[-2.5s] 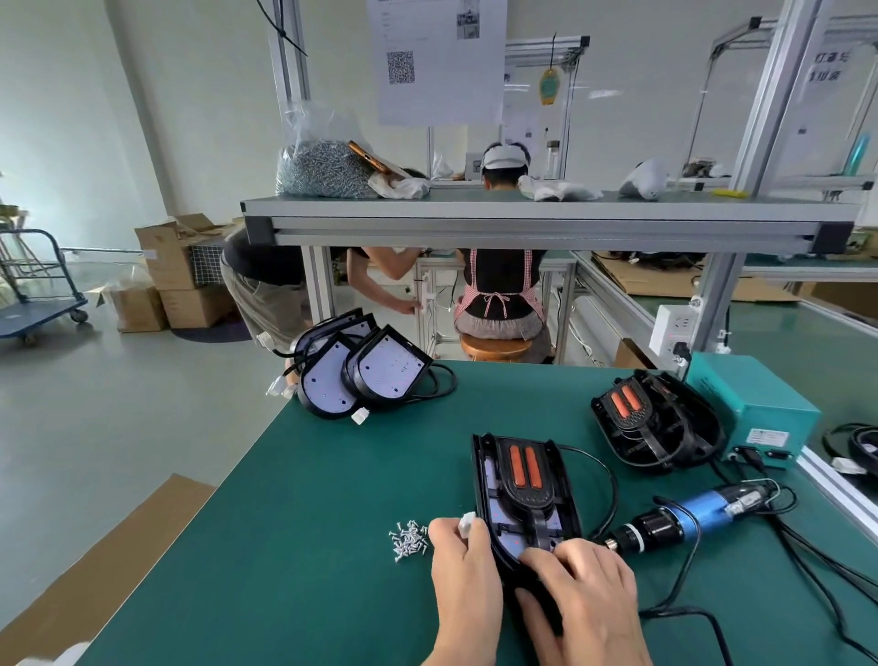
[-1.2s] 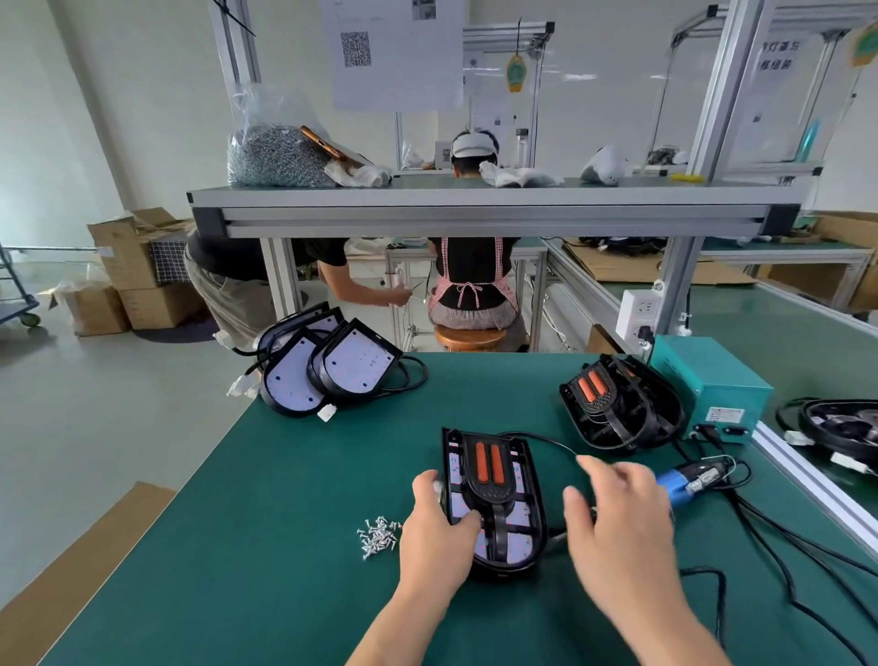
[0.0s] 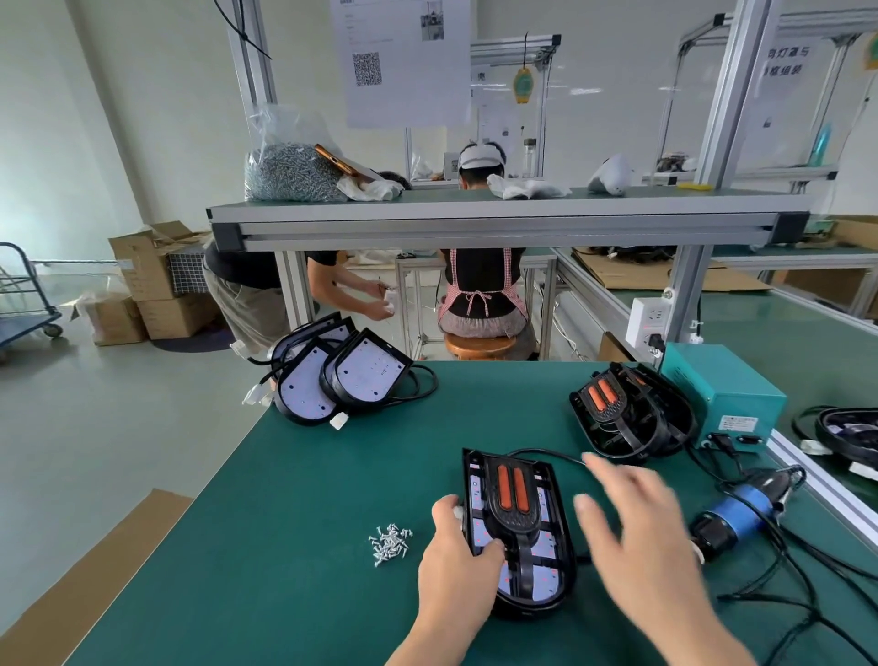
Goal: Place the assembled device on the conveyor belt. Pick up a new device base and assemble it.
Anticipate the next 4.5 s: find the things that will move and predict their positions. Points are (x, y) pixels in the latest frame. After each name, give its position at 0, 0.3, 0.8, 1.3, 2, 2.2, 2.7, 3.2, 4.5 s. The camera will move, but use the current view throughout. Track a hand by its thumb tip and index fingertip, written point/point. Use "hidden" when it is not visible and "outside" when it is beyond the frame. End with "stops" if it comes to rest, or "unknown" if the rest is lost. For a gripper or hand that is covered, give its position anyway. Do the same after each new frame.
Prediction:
black device with orange strips and LED board: (517, 531) (513, 525) (526, 534) (525, 533) (527, 534) (527, 536) (527, 536) (540, 543) (540, 543)
blue and black electric screwdriver: (737, 515) (737, 515) (737, 515) (737, 515) (737, 515) (737, 515) (737, 515) (737, 515) (745, 494)
left hand: (494, 539)/(464, 499) (476, 508)/(478, 510) (465, 496)/(472, 485) (440, 508)/(426, 500) (398, 508)/(417, 503) (429, 492)/(441, 494) (477, 487)/(479, 480) (488, 498)/(498, 494) (485, 499)/(494, 493)
right hand: (581, 501)/(585, 455) (500, 544)/(501, 487) (516, 603)/(502, 528) (517, 558)/(508, 504) (517, 551)/(512, 498) (515, 553)/(510, 502) (513, 556)/(509, 503) (602, 510)/(619, 485) (738, 452)/(712, 458)

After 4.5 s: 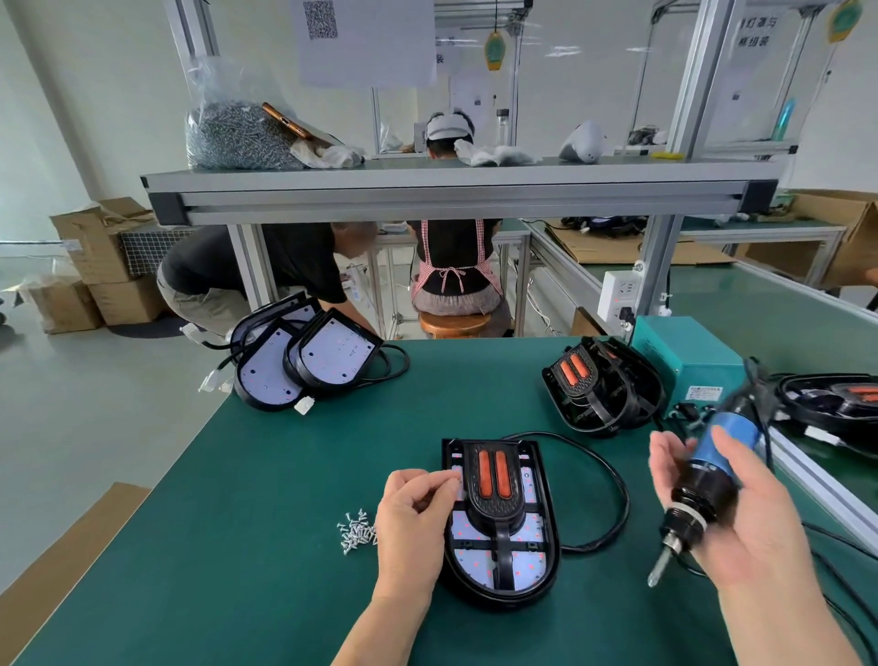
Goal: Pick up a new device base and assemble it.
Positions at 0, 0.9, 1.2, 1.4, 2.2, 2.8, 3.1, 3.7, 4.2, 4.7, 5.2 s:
blue and black electric screwdriver: (713, 464) (683, 388) (669, 381) (667, 384) (673, 396) (679, 377) (668, 360) (608, 353) (595, 348) (590, 347) (567, 344)
small silver screw: (457, 474) (509, 460) (516, 449) (517, 449) (525, 462) (528, 448) (539, 451) (532, 463) stops
left hand: (457, 480)/(466, 474) (501, 461)/(513, 450) (513, 454)/(517, 442) (514, 454)/(518, 442) (520, 466)/(529, 455) (498, 444)/(470, 407) (514, 470)/(455, 425) (516, 472)/(465, 432) stops
right hand: (706, 423)/(681, 430) (681, 335)/(681, 351) (663, 332)/(670, 347) (664, 336)/(670, 352) (662, 354)/(675, 364) (670, 336)/(685, 345) (647, 329)/(659, 338) (577, 329)/(590, 334) (562, 330)/(575, 332) (559, 336)/(572, 333) (537, 340)/(545, 341)

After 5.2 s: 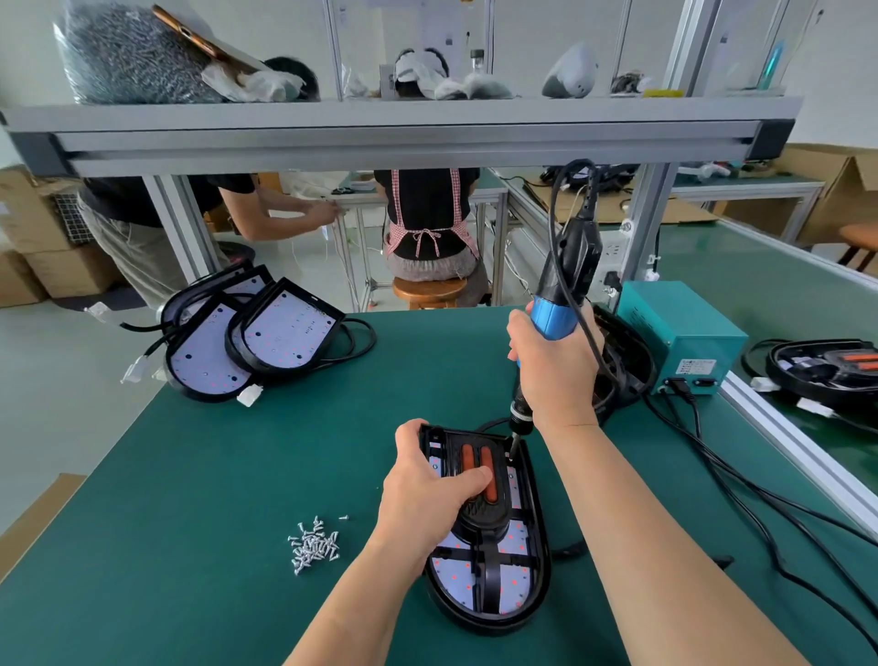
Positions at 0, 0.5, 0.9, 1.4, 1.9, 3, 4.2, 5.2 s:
black device with orange strips and LED board: (486, 526) (479, 536) (479, 543) (483, 574) (496, 579) (496, 579) (496, 579) (497, 540)
blue and black electric screwdriver: (553, 321) (572, 331) (644, 324) (646, 476) (636, 489) (642, 485) (648, 483) (638, 401)
left hand: (491, 472)/(438, 425) (489, 474)/(437, 426) (491, 472)/(434, 425) (487, 470)/(426, 427) (384, 458)/(379, 462) (500, 539)/(534, 537) (497, 522)/(521, 492) (498, 491)/(439, 477)
right hand: (517, 316)/(526, 316) (533, 313)/(536, 303) (603, 292)/(627, 289) (658, 419)/(656, 435) (646, 426)/(631, 437) (663, 428)/(643, 438) (659, 430)/(648, 440) (595, 357)/(612, 369)

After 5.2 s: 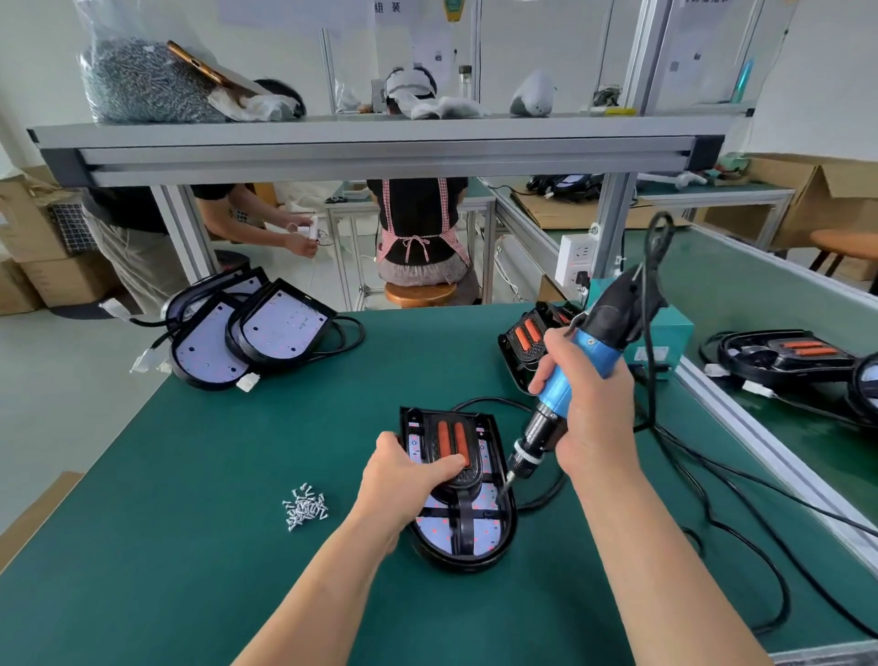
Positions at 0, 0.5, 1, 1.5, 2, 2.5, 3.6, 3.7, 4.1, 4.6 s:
blue and black electric screwdriver: (579, 371) (559, 369) (549, 373) (555, 369) (593, 426) (585, 450) (582, 452) (582, 452) (582, 452) (601, 453)
left hand: (467, 457)/(419, 450) (464, 457)/(418, 450) (468, 454)/(420, 453) (465, 455)/(420, 454) (463, 453)/(419, 456) (415, 421)/(382, 436) (288, 484)/(305, 482) (286, 486)/(305, 487) (284, 474)/(298, 476) (474, 493)/(481, 496)
right hand: (544, 335)/(557, 344) (519, 343)/(531, 350) (505, 358)/(521, 364) (511, 357)/(520, 353) (598, 371)/(591, 382) (589, 401)/(579, 411) (587, 401)/(578, 412) (586, 401)/(579, 412) (587, 401)/(580, 412) (622, 403)/(602, 409)

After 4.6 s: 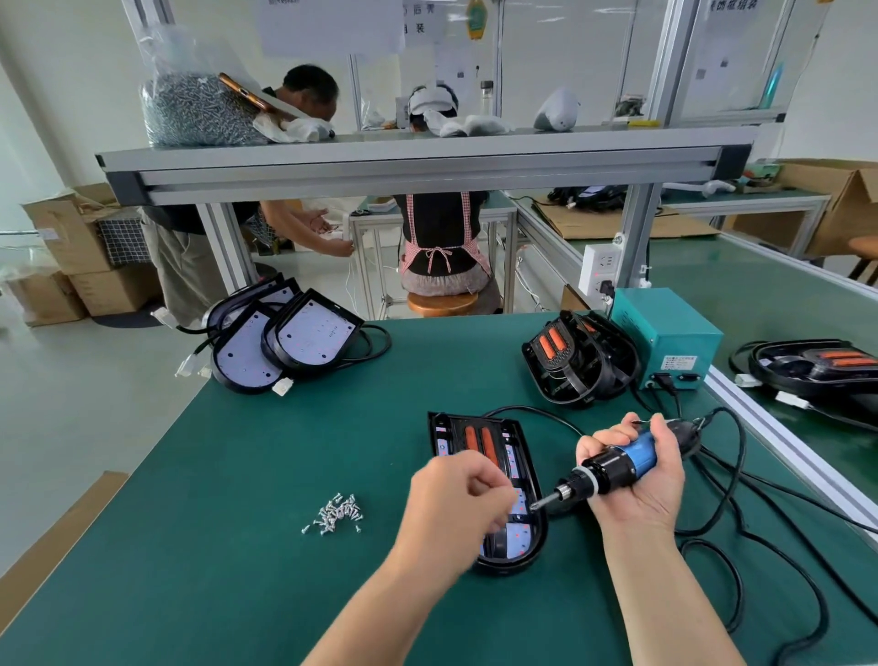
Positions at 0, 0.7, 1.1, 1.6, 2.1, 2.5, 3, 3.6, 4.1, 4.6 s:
black device with orange strips and LED board: (494, 481) (494, 481) (494, 481) (494, 481) (494, 481) (477, 480) (474, 475) (476, 479) (477, 481) (481, 487)
blue and black electric screwdriver: (628, 461) (636, 463) (634, 463) (632, 459) (625, 459) (604, 358) (487, 302) (484, 313) (458, 311) (512, 269)
small silver screw: (519, 494) (544, 496) (542, 493) (545, 491) (530, 505) (487, 444) (445, 421) (442, 429) stops
left hand: (502, 496)/(509, 499) (534, 497)/(541, 497) (535, 497)/(545, 502) (534, 492)/(537, 500) (454, 432)/(410, 424) (472, 458)/(456, 456) (473, 452)/(456, 451) (470, 453)/(458, 453) (471, 451)/(465, 459) (471, 450)/(465, 458)
right hand: (649, 411)/(629, 417) (658, 417)/(639, 422) (659, 414)/(639, 420) (654, 410)/(633, 418) (649, 408)/(628, 418) (603, 305)/(605, 320) (456, 275)/(471, 282) (453, 292)/(467, 297) (424, 309)/(435, 318) (475, 245)/(487, 248)

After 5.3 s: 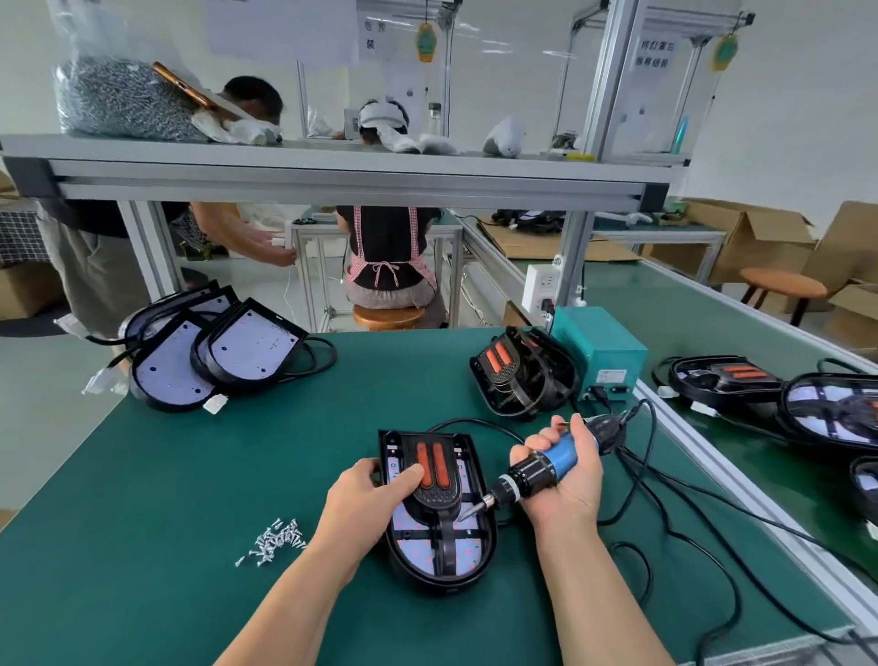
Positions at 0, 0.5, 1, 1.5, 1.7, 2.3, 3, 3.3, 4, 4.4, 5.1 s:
blue and black electric screwdriver: (553, 461) (551, 460) (552, 461) (553, 453) (543, 442) (518, 437) (506, 430) stops
small silver screw: hidden hidden hidden hidden hidden (378, 473) (400, 479) (401, 476) (403, 470) (401, 457) (402, 459)
left hand: (423, 460)/(408, 468) (309, 530)/(296, 509) (285, 514)/(300, 511) (285, 489)/(314, 479) (299, 489)/(321, 478) (379, 479)/(377, 471) (392, 484)/(397, 477) (403, 488)/(406, 479) (397, 481)/(398, 469) (394, 465)/(400, 454) (394, 467)/(398, 456)
right hand: (567, 413)/(556, 423) (563, 412)/(552, 423) (563, 412)/(552, 423) (563, 407)/(554, 418) (554, 393)/(544, 405) (530, 387)/(523, 400) (522, 381)/(519, 397) (515, 380)/(514, 394) stops

